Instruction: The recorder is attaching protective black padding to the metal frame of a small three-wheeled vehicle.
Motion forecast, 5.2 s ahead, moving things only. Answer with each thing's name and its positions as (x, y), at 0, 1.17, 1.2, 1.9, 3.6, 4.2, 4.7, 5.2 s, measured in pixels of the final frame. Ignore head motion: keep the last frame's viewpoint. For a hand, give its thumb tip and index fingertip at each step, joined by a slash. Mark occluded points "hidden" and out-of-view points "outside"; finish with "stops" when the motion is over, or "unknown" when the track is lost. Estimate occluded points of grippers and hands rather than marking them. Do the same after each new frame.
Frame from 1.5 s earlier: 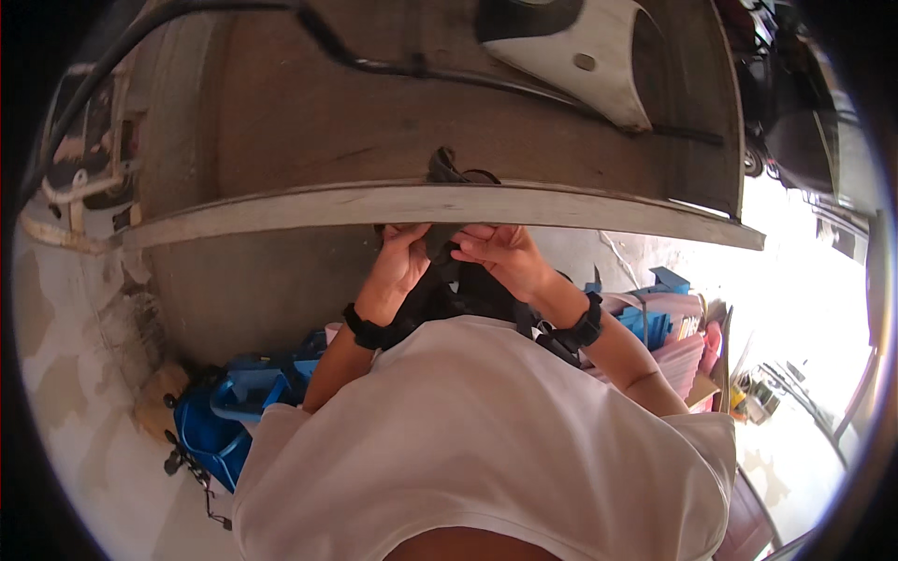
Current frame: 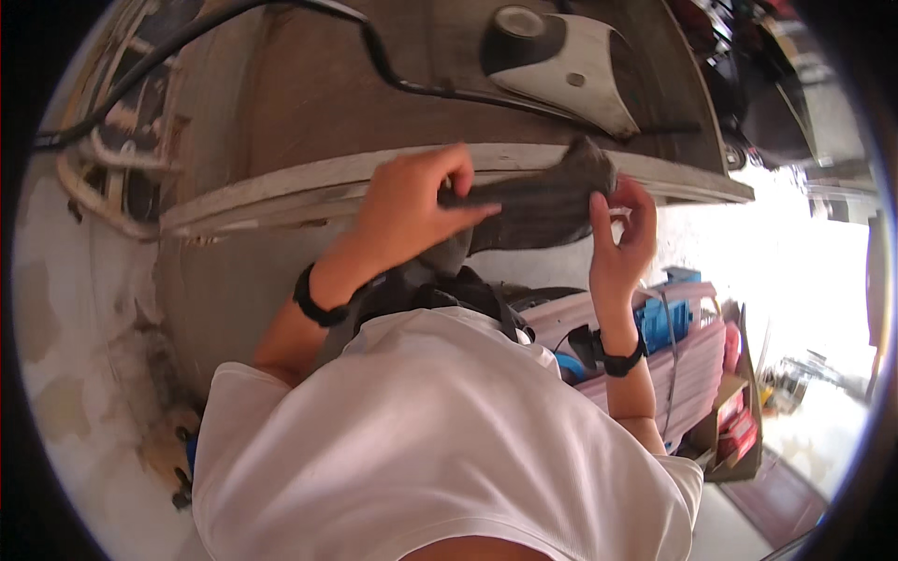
dark gray-brown cloth: (536, 208) (215, 203) (213, 206) (282, 187) (285, 205) (305, 204) (321, 204) (342, 194)
left hand: (487, 207)/(452, 189) (185, 229)/(180, 210) (183, 230)/(178, 211) (275, 221)/(268, 192) (300, 223)/(297, 196) (244, 240)/(222, 217) (347, 216)/(345, 189) (358, 219)/(350, 182)
right hand: (593, 198)/(616, 184) (181, 227)/(180, 209) (180, 229)/(176, 210) (305, 211)/(277, 189) (313, 206)/(323, 182) (239, 228)/(229, 212) (359, 203)/(355, 192) (392, 192)/(365, 178)

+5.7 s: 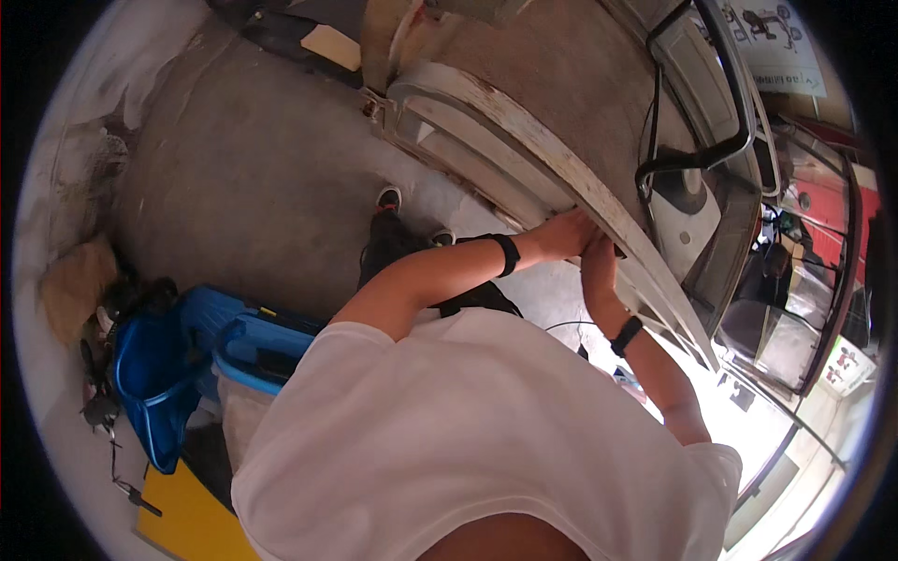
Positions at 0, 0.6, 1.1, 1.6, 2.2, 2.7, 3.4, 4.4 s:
dark gray-brown cloth: (619, 251) (442, 109) (414, 121) (411, 123) (417, 119) (492, 172) (568, 239) (549, 223)
left hand: (585, 243)/(600, 223) (435, 153)/(441, 117) (437, 156)/(436, 148) (407, 113)/(411, 118) (437, 136)/(434, 118) (509, 194)/(508, 174) (560, 255)/(575, 239) (542, 243)/(559, 229)
right hand: (595, 250)/(598, 225) (449, 151)/(453, 118) (423, 128)/(424, 110) (430, 108)/(429, 98) (488, 122)/(478, 113) (542, 192)/(544, 177) (604, 263)/(607, 250) (568, 240)/(579, 252)

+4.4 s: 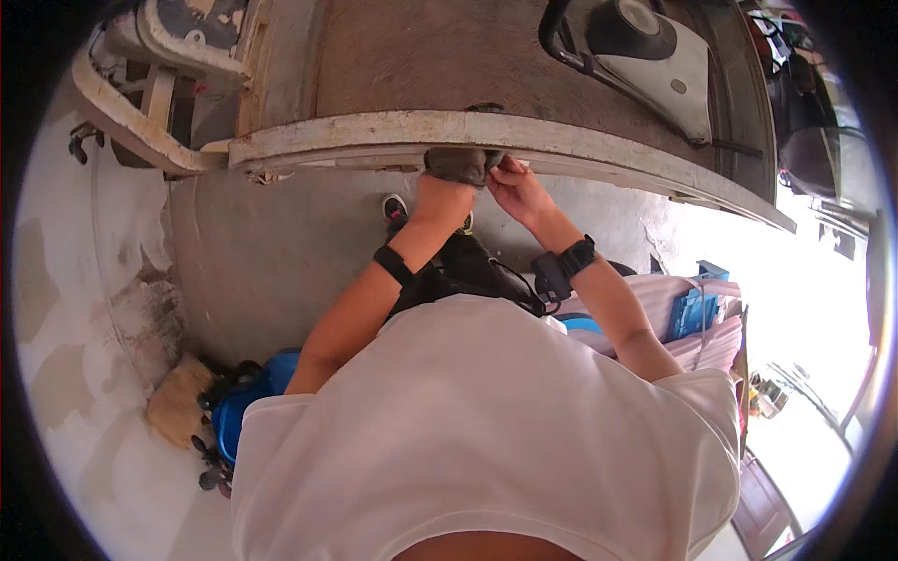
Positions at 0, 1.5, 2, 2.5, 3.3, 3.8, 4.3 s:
dark gray-brown cloth: (460, 164) (238, 226) (231, 178) (241, 166) (223, 151) (129, 96) hidden
left hand: (466, 188)/(474, 164) (219, 227)/(241, 250) (223, 194)/(237, 185) (282, 182)/(283, 157) (251, 175)/(248, 141) (154, 110)/(138, 76) unknown
right hand: (496, 168)/(516, 172) (267, 208)/(259, 200) (267, 166)/(265, 155) (222, 184)/(227, 137) (206, 163)/(224, 100) (136, 100)/(106, 49) unknown

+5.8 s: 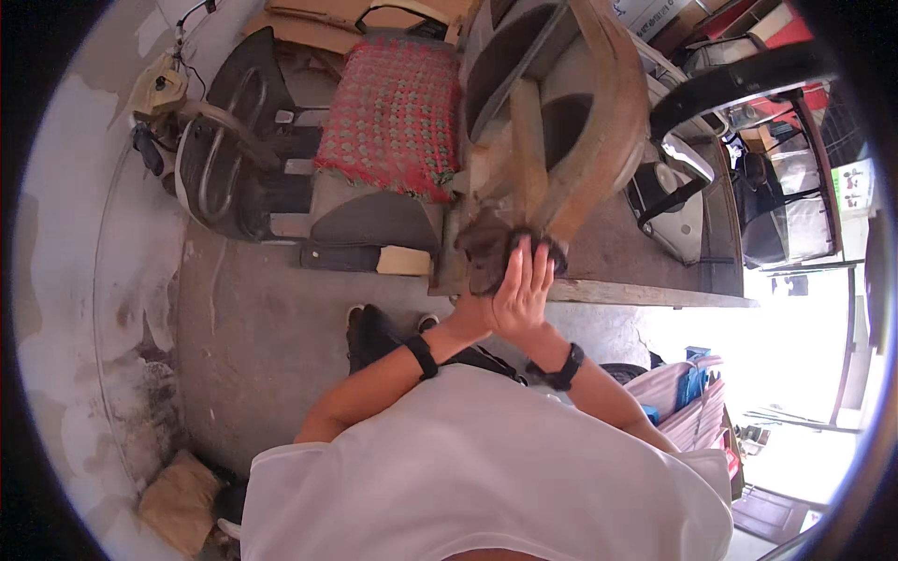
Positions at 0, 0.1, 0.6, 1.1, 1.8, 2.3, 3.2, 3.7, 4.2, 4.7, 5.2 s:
dark gray-brown cloth: (498, 250) (491, 264) (532, 216) (556, 135) (533, 144) (529, 171) (511, 198) (523, 185) (490, 215) (487, 219) (456, 199)
left hand: (506, 301)/(513, 274) (496, 310)/(501, 282) (529, 264)/(549, 236) (546, 147)/(535, 142) (507, 150)/(499, 146) (512, 187)/(525, 172) (507, 252)/(515, 232) (499, 256)/(507, 240) (483, 283)/(491, 268) (463, 282)/(469, 263) (466, 260)/(467, 237)
right hand: (485, 285)/(514, 250) (475, 294)/(496, 267) (519, 242)/(581, 219) (469, 153)/(535, 118) (450, 159)/(526, 131) (445, 191)/(535, 166) (447, 220)/(509, 190) (465, 182)/(506, 150) (453, 224)/(481, 186) (443, 232)/(474, 196) (427, 218)/(456, 180)

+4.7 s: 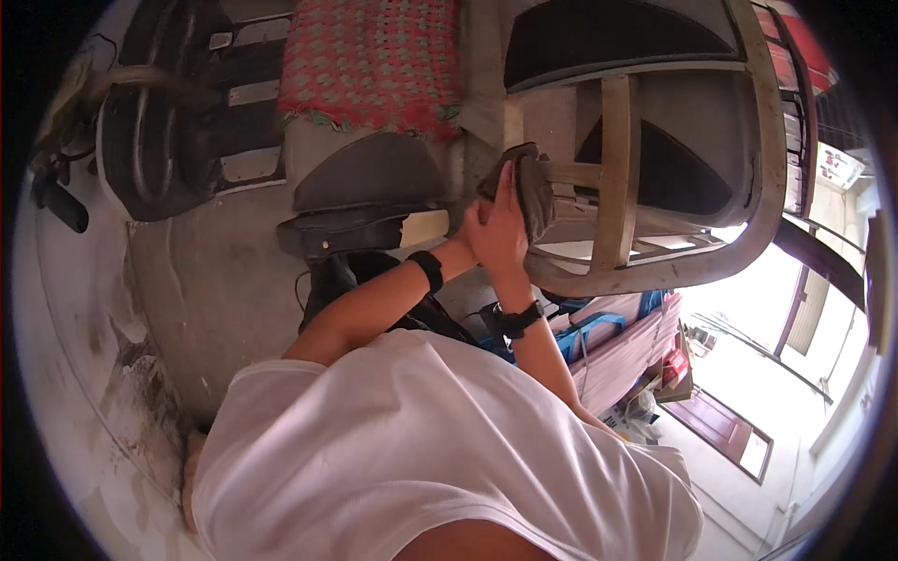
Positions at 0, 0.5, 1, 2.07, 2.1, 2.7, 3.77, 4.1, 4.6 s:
dark gray-brown cloth: (522, 187) (489, 162) (498, 162) (437, 251) (432, 258) (377, 297) (394, 231) (387, 232) (372, 232)
left hand: (491, 250)/(494, 225) (495, 227)/(492, 198) (485, 254)/(491, 239) (461, 279)/(458, 259) (451, 282)/(447, 265) (318, 282)/(342, 254) (333, 240)/(348, 231) (316, 234)/(330, 224) (366, 233)/(358, 227)
right hand: (477, 203)/(514, 164) (463, 193)/(501, 150) (473, 219)/(495, 182) (426, 260)/(427, 231) (417, 263)/(418, 231) (414, 336)/(431, 322) (346, 225)/(351, 207) (330, 238)/(336, 216) (385, 227)/(404, 200)

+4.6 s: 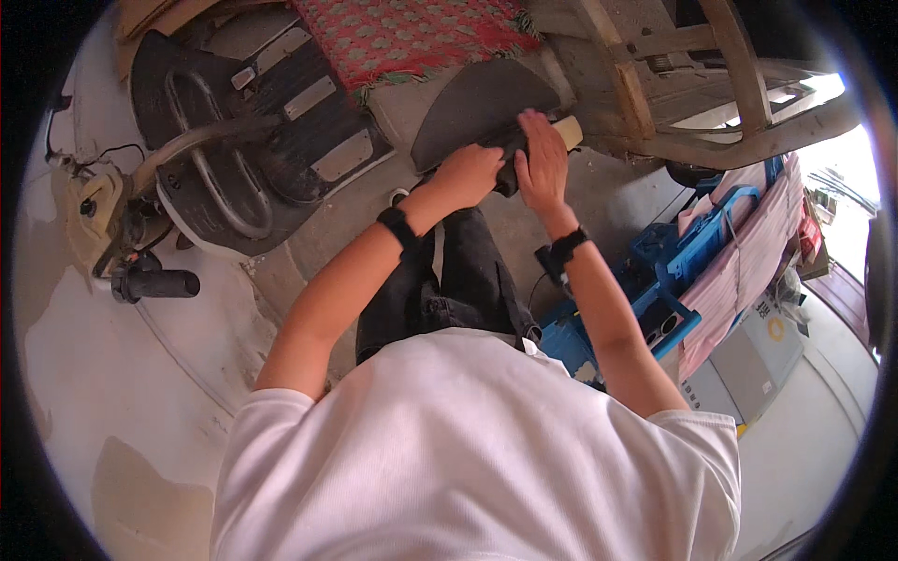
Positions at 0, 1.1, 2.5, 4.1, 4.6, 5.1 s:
dark gray-brown cloth: (508, 161) (465, 189) (498, 180) (458, 204) (530, 171) (313, 426)
left hand: (501, 164)/(490, 163) (448, 217)/(444, 173) (484, 182)/(479, 156) (393, 237)/(378, 211) (424, 147)/(407, 130) (160, 437)/(126, 426)
right hand: (518, 151)/(525, 118) (478, 214)/(476, 201) (482, 203)/(483, 212) (544, 197)/(544, 171) (623, 211)/(634, 193) (625, 347)/(646, 325)

